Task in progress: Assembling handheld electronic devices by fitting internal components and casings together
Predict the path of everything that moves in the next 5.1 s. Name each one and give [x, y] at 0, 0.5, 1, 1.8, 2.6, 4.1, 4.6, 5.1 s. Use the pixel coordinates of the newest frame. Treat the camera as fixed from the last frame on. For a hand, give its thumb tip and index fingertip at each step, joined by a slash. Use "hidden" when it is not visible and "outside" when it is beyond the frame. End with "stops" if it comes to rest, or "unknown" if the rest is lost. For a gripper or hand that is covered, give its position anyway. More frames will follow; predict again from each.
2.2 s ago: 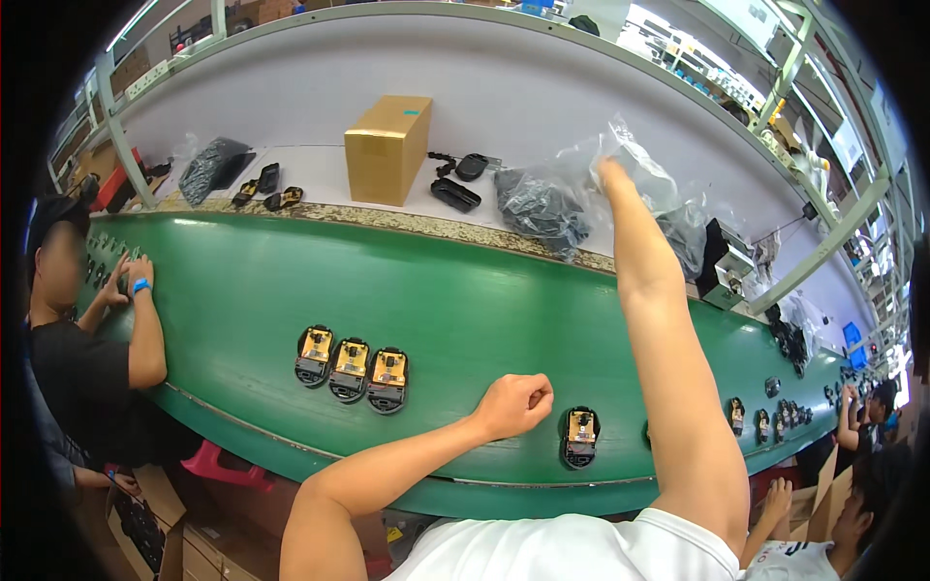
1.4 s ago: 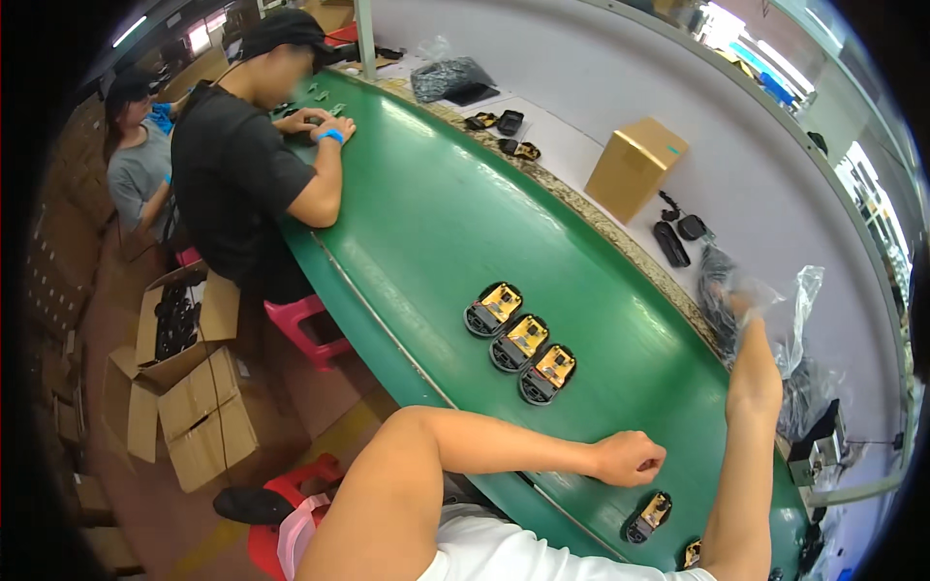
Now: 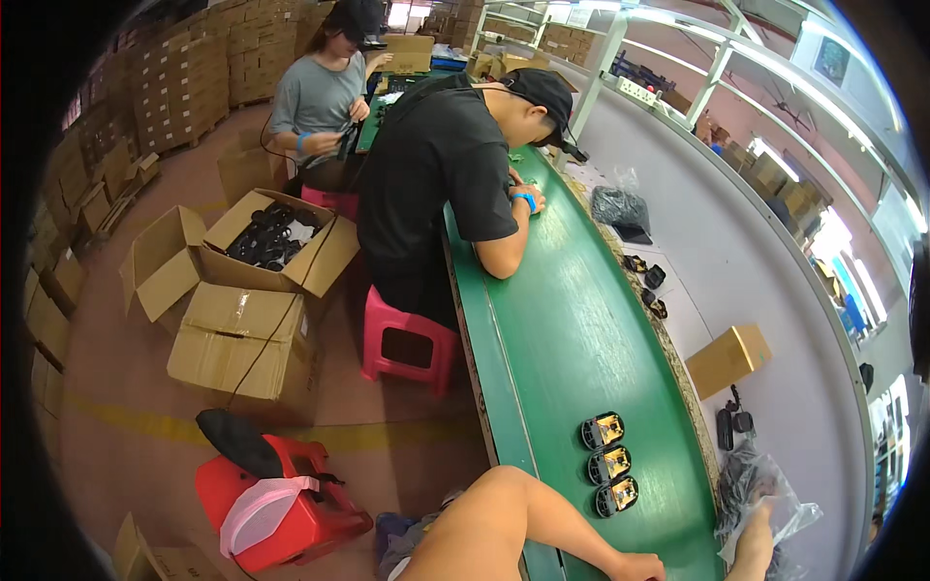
open mouse base with circuit board: [616, 497] [616, 497] [616, 497] [616, 497] [616, 497] [612, 514] [615, 525] [616, 528]
bunch of black scroll wheels: hidden [777, 512] [736, 556] [672, 555] [654, 575] stops
left hand: outside outside [652, 580]/[651, 574] [644, 570]/[669, 535] outside/[672, 562] [629, 501]/[637, 500] [631, 517]/[637, 515] [635, 528]/[635, 523]
right hand: [772, 486]/[767, 484] [790, 502]/[786, 498] [754, 550]/[753, 534] [675, 544]/[683, 535] [647, 575]/[658, 563] outside outside outside

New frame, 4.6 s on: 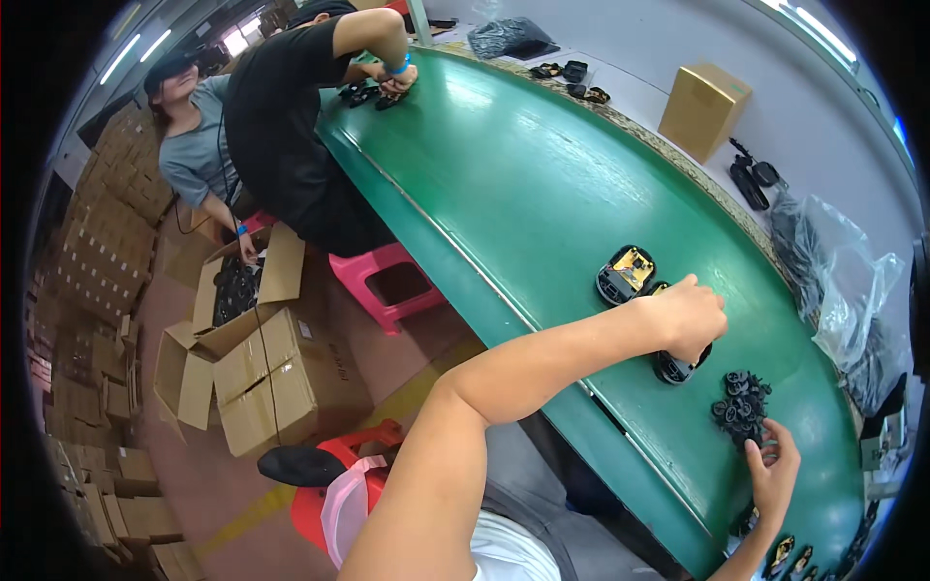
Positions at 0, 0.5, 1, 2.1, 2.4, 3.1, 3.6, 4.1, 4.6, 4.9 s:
open mouse base with circuit board: [679, 363] [685, 365] [693, 358] [690, 371] [674, 419] [674, 446] [674, 446] [674, 446] [674, 446] [669, 455]
black scroll wheel: hidden hidden hidden [748, 462] [699, 457] [728, 452] [724, 449] [721, 430] [708, 415] [693, 427]
left hand: [695, 345]/[702, 340] [708, 356]/[705, 350] [661, 309]/[665, 295] [696, 406]/[716, 366] [698, 415]/[716, 387] [708, 428]/[714, 409] [706, 461]/[709, 446] [697, 436]/[709, 426] [673, 406]/[685, 396] [678, 432]/[685, 421]
right hand: [752, 448]/[767, 422] [751, 452]/[772, 424] [748, 462]/[772, 425] [725, 455]/[735, 453] [683, 463]/[696, 454] [718, 462]/[729, 455] [715, 461]/[729, 458] [704, 445]/[729, 427] [695, 433]/[714, 420] [693, 445]/[703, 435]

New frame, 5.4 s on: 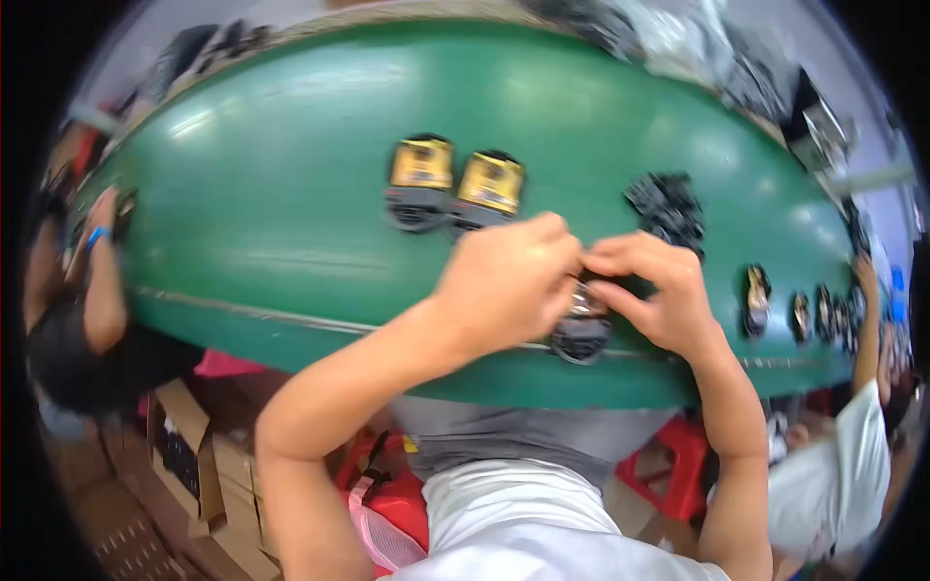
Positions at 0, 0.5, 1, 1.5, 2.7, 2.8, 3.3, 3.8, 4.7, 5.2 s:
open mouse base with circuit board: [583, 320] [603, 331] [610, 335] [631, 337] stops
open mouse base with circuit board: [488, 192] [488, 192] [488, 192] [533, 208] [558, 271] [559, 275] [571, 284] [576, 283] [538, 286] [524, 284]
black scroll wheel: [587, 276] [603, 289] [616, 290] [632, 289] stops
black scroll wheel: hidden hidden hidden [698, 255] [663, 252] [660, 249] [582, 237] [582, 238] hidden hidden
left hand: [567, 282]/[566, 270] [582, 295]/[576, 286] [598, 300]/[600, 294] [550, 219]/[570, 198] [546, 241]/[558, 225] [544, 247]/[558, 230] [564, 250]/[569, 228] [562, 249]/[567, 233] [534, 243]/[534, 238] [513, 233]/[521, 226]
right hand: [594, 291]/[598, 264] [611, 302]/[615, 292] [616, 303]/[624, 280] [706, 271]/[711, 256] [666, 269]/[663, 251] [664, 263]/[663, 247] [601, 246]/[601, 232] [595, 255]/[598, 223] [555, 247]/[559, 247] [539, 245]/[545, 240]

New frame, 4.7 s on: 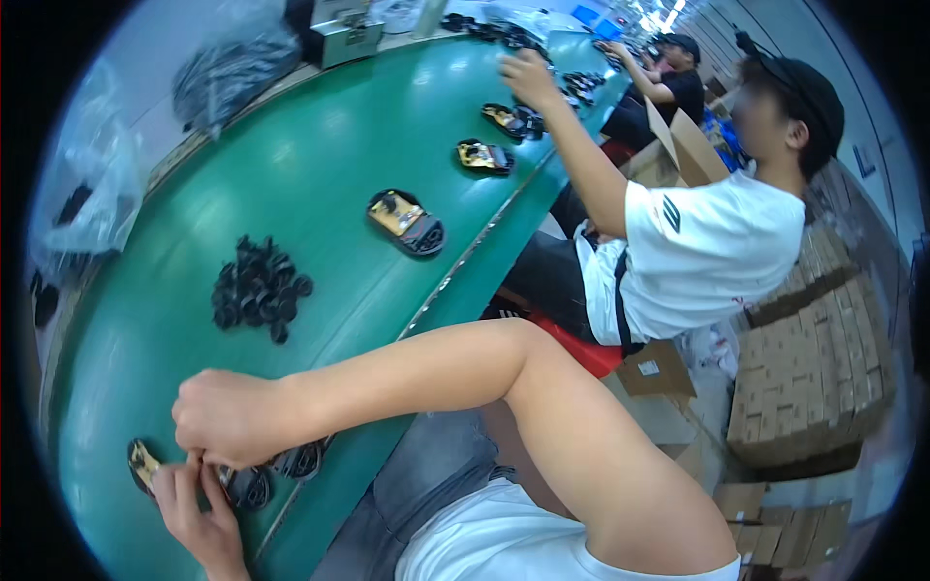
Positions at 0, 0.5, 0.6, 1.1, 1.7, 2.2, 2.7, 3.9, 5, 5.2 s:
open mouse base with circuit board: [240, 479] [237, 488] [240, 484] [241, 477] [252, 437] [255, 429] [267, 407] stops
open mouse base with circuit board: [147, 468] [147, 468] [147, 468] [147, 468] [147, 468] [147, 468] [147, 468] [226, 457] stops
black scroll wheel: hidden hidden hidden hidden [226, 409] [222, 398] [242, 362] stops
black scroll wheel: hidden hidden hidden hidden hidden hidden [240, 288] [198, 423] [196, 437] [200, 431]
left hand: [200, 467]/[196, 466] [192, 473]/[187, 465] [195, 471]/[189, 465] [202, 462]/[197, 468] [219, 435]/[209, 432] [220, 424]/[214, 426] [124, 453]/[109, 426] [204, 453]/[188, 438] [202, 442]/[190, 442] [204, 442]/[191, 437]
right hand: [209, 450]/[211, 443] [206, 459]/[204, 449] [207, 461]/[204, 447] [215, 457]/[209, 449] [227, 435]/[217, 415] [227, 410]/[217, 399] [252, 275]/[237, 262] [209, 428]/[195, 409] [198, 430]/[199, 413] [213, 430]/[193, 417]

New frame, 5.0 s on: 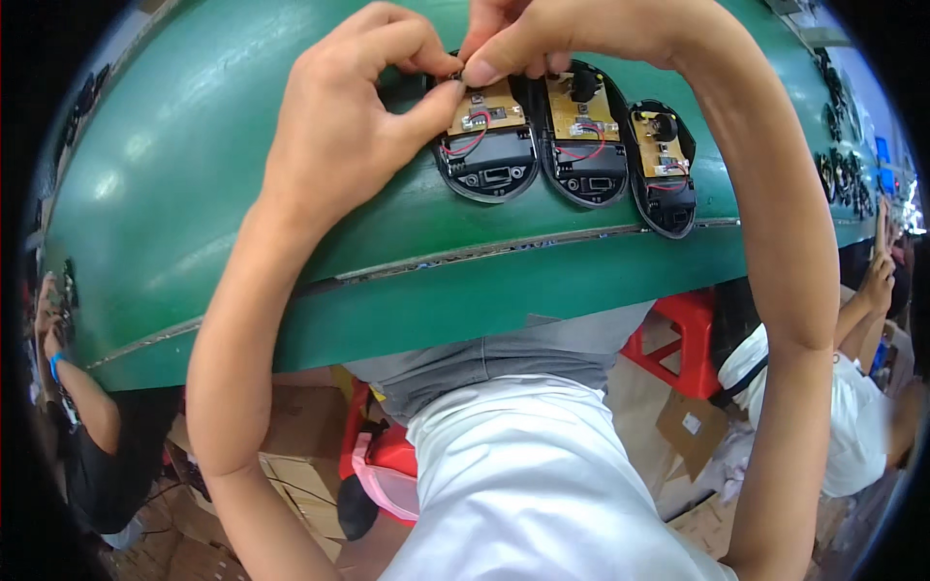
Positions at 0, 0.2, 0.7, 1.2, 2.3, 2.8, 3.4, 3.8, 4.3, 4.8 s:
open mouse base with circuit board: [664, 168] [664, 168] [664, 168] [629, 80] [640, 45] [627, 67] [651, 66] stops
open mouse base with circuit board: [584, 134] [584, 134] [584, 134] [587, 76] [552, 94] [555, 83] [581, 93] stops
open mouse base with circuit board: [484, 131] [492, 125] [468, 103] [475, 72] [429, 107] [431, 104] [435, 103] [442, 101] [441, 114] [448, 113]
bunch of black scroll wheels: [733, 63] [733, 63] [733, 63] [733, 63] [733, 63] [733, 63] [733, 63] [733, 63] [733, 63] outside
black scroll wheel: [462, 70] [478, 71] [458, 58] hidden hidden hidden [423, 63] [428, 59] [424, 75] [432, 74]
left hand: [451, 87]/[431, 72] [455, 89]/[447, 67] [449, 97]/[452, 15] [459, 129]/[483, 6] [446, 144]/[472, 66] [476, 134]/[483, 28] [375, 50]/[390, 21] [391, 56]/[402, 33] [384, 78]/[394, 60] [394, 70]/[402, 42]
right hand: [489, 64]/[501, 55] [502, 86]/[480, 51] [608, 243]/[627, 94] [538, 118]/[534, 9] [504, 153]/[509, 29] [528, 139]/[544, 5] [648, 41]/outside [659, 32]/[666, 11] [716, 144]/[786, 83] [632, 21]/outside

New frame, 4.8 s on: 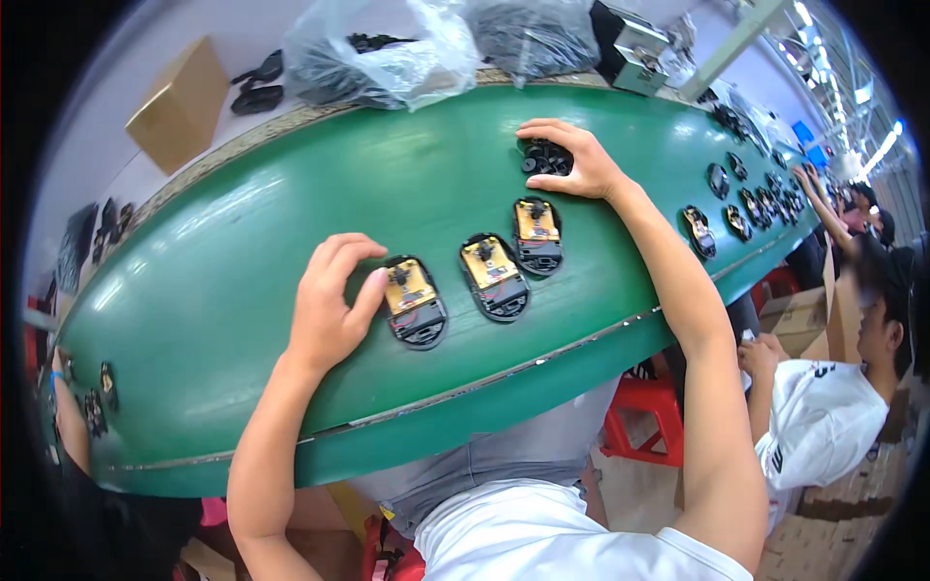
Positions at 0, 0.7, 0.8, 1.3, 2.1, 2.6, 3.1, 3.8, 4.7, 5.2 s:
open mouse base with circuit board: [494, 276] [494, 276] [494, 276] [494, 276] [502, 275] [486, 292] [580, 250] [633, 244] stops
open mouse base with circuit board: [413, 302] [425, 286] [425, 286] [425, 286] [425, 286] [425, 286] [425, 286] [551, 189] [592, 207] [592, 207]
bunch of black scroll wheels: [546, 157] [351, 178] [367, 177] [416, 160] [396, 169] [389, 161] [335, 171] [326, 165] [320, 151] [330, 135]
black scroll wheel: [398, 275] [415, 260] stops
left hand: [374, 276]/[376, 254] [339, 250]/[296, 192] [350, 253]/[297, 188] [429, 193]/[393, 121] [461, 179]/[434, 147] [430, 167]/[424, 147] [354, 186]/[354, 168] [347, 171]/[349, 143] [326, 152]/[317, 127] [305, 113]/[307, 108]
right hand: [531, 185]/[521, 135] [350, 206]/[325, 157] [379, 200]/[355, 139] [447, 166]/[444, 136] [499, 245]/[498, 218] [471, 293]/[484, 275] [540, 232]/[548, 204] [507, 227]/[519, 185] [316, 183]/[339, 109] [308, 136]/[323, 101]

